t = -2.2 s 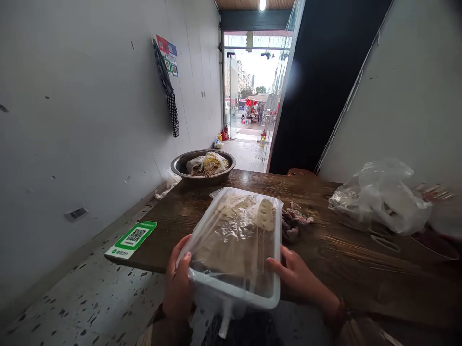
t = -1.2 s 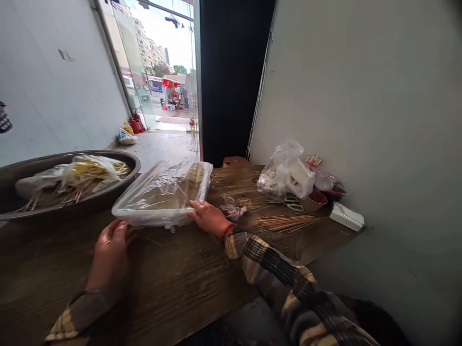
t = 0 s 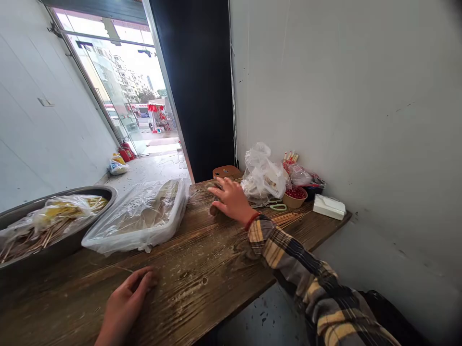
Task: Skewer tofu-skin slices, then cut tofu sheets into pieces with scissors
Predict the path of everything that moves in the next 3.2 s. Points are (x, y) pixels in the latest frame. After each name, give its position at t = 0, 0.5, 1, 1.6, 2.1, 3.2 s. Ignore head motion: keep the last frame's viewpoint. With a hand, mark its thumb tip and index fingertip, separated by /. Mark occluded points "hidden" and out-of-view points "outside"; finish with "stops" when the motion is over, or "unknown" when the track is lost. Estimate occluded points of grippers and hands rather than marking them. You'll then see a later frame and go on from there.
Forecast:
crumpled patterned rag: (219, 200) (230, 203) stops
right hand: (215, 202)/(212, 188) (276, 177)/(275, 175) unknown

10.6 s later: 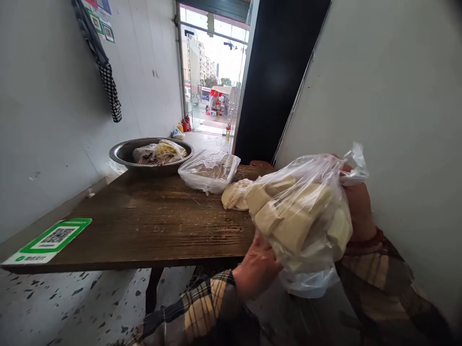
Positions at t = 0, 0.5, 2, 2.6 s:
large translucent plastic bag: (310, 274) (258, 284) (276, 163) (303, 172)
clear bag of folded tofu sheets: (302, 213) (192, 215) (222, 204) (206, 212)
left hand: (276, 261)/(286, 257) (258, 255)/(258, 257) (256, 213)/(262, 199) (186, 217)/(181, 205)
right hand: (323, 160)/(322, 174) (210, 200)/(211, 200) (283, 187)/(280, 189) (301, 217)/(300, 211)

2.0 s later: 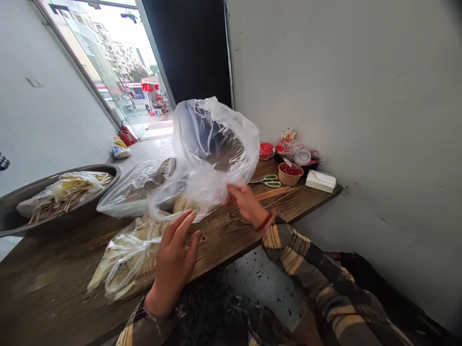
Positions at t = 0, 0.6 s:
large translucent plastic bag: (211, 159) (250, 154)
clear bag of folded tofu sheets: (130, 256) (128, 265)
left hand: (197, 233)/(197, 214) (104, 283)/(94, 269)
right hand: (226, 184)/(226, 186) (263, 201)/(262, 195)

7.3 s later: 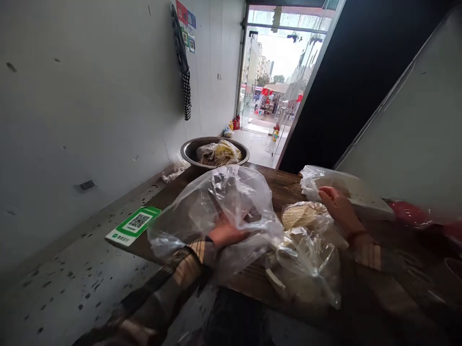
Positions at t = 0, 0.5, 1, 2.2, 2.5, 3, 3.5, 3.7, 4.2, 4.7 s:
clear bag of folded tofu sheets: (305, 266) (305, 266) (305, 266) (316, 265) (325, 275) (317, 272) (320, 276) (325, 279) stops
right hand: (320, 192)/(319, 190) (260, 223)/(251, 207) (276, 204)/(278, 203) (327, 278)/(323, 279) (367, 295)/(355, 289) (326, 271)/(321, 262) (338, 272)/(331, 259) (332, 273)/(325, 263) (348, 277)/(339, 277) (331, 284)/(326, 278)

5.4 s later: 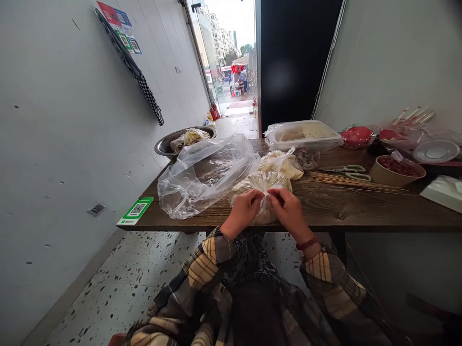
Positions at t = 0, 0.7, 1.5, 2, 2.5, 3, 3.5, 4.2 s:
left hand: (260, 199)/(266, 202) (263, 195)/(265, 196) (266, 197)/(268, 198) (265, 198)/(270, 198) (263, 198)/(267, 196) (244, 179)/(248, 181) (255, 198)/(256, 186) (223, 202)/(221, 201)
right hand: (271, 198)/(266, 196) (265, 197)/(265, 195) (272, 200)/(273, 203) (271, 201)/(270, 202) (273, 204)/(272, 205) (274, 218)/(277, 230) (276, 193)/(271, 177) (319, 195)/(312, 203)

